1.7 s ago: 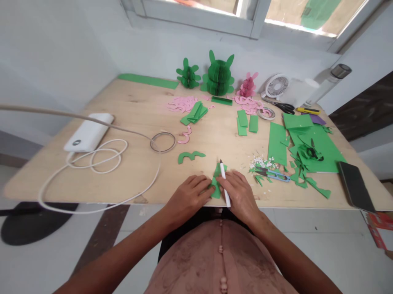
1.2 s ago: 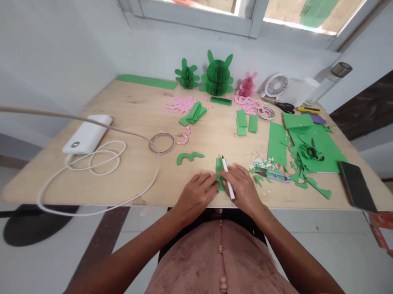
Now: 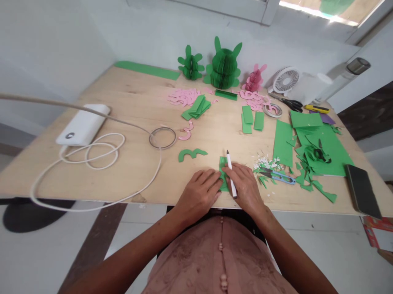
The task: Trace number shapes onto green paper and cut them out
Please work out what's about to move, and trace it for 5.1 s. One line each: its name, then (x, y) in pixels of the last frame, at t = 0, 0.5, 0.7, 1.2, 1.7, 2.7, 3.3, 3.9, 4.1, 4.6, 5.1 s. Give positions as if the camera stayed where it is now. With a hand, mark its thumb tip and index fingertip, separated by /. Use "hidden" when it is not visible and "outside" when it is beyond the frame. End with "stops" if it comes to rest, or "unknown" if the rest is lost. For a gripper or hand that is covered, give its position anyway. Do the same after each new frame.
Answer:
white marker pen: (231, 174) (231, 173) (230, 174) (230, 174) (230, 174) (229, 173) (228, 173) (232, 173) (262, 187) outside (379, 196)
black smartphone: (362, 190) (362, 190) (362, 190) (362, 190) (362, 190) (362, 190) (362, 190) (362, 190) (362, 190) (360, 190) (350, 185)
left hand: (221, 190)/(224, 183) (220, 190)/(223, 183) (218, 189)/(222, 184) (218, 189)/(222, 185) (218, 189)/(222, 185) (218, 190)/(222, 184) (215, 182)/(217, 181) (218, 177)/(222, 172) (219, 179)/(225, 173) stops
right hand: (229, 179)/(219, 168) (227, 179)/(218, 168) (227, 179)/(219, 168) (227, 178)/(219, 169) (228, 178)/(218, 168) (228, 178)/(219, 167) (227, 178)/(218, 166) (228, 179)/(220, 171) (257, 189)/(248, 179) (367, 201)/(378, 199) (345, 187)/(368, 187)

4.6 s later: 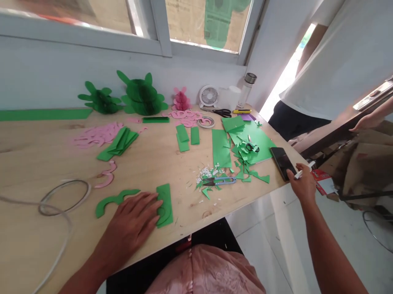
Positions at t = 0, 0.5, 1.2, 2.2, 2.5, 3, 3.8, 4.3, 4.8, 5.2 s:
white marker pen: (305, 170) (294, 163) (288, 159) (284, 162) (282, 171) (207, 189) (276, 181) (277, 175) (284, 165) (267, 149)
black smartphone: (283, 163) (279, 162) (268, 160) (265, 162) stops
right hand: (288, 170)/(294, 165) (275, 165)/(288, 159) (265, 167)/(278, 157) (273, 168)/(274, 160) (273, 179)/(272, 171) (189, 223)/(193, 186) (270, 177)/(272, 172) (270, 176)/(270, 171) (276, 164)/(274, 160) (264, 153)/(263, 151)

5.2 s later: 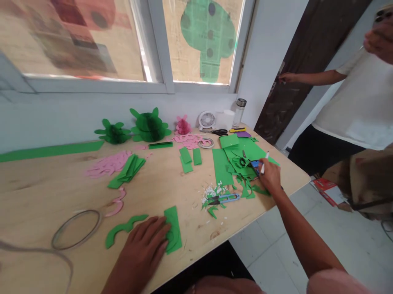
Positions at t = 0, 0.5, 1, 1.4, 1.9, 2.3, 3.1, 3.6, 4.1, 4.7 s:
white marker pen: (265, 163) (289, 191) (283, 188) (255, 208) (206, 236) (199, 223) (178, 226) stops
left hand: (165, 241)/(171, 228) (164, 244)/(172, 230) (164, 243)/(172, 229) (164, 244)/(172, 229) (164, 244)/(172, 230) (164, 241)/(171, 231) (161, 240)/(169, 228) (156, 238)/(165, 228) (158, 238)/(166, 226) (162, 238)/(168, 227)
right hand: (263, 167)/(261, 164) (282, 191)/(279, 187) (276, 189)/(273, 184) (250, 207)/(244, 201) (200, 237)/(189, 232) (189, 232)/(182, 220) (176, 234)/(163, 228) stops

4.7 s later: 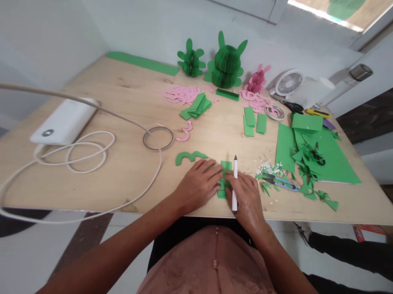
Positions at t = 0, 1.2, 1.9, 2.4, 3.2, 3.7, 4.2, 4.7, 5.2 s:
left hand: (221, 184)/(225, 177) (219, 184)/(221, 179) (218, 181)/(220, 179) (217, 181)/(221, 180) (214, 179)/(220, 178) stops

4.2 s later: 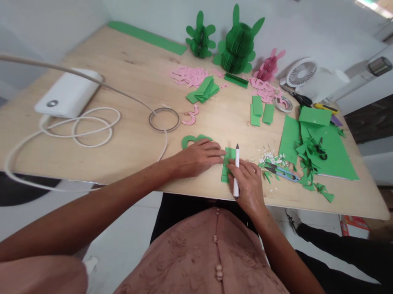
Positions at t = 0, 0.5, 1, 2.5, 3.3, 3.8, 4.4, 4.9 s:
left hand: (217, 162)/(222, 164) (217, 163)/(224, 163) (217, 162)/(223, 163) (219, 170)/(225, 165) (220, 168)/(226, 164) (219, 167)/(225, 164) (219, 164)/(223, 163) (219, 164)/(223, 165)

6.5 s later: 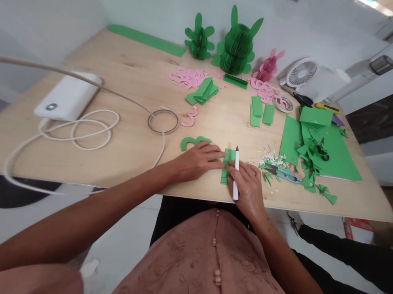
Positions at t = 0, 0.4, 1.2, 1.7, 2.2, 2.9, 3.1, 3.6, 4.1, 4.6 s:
white marker pen: (236, 173) (239, 174) (235, 189) stops
left hand: (215, 166)/(223, 168) (214, 166)/(223, 169) (217, 171)/(224, 169) (220, 178)/(223, 168) stops
right hand: (230, 177)/(223, 167) (232, 178)/(226, 171) (230, 189)/(223, 187) stops

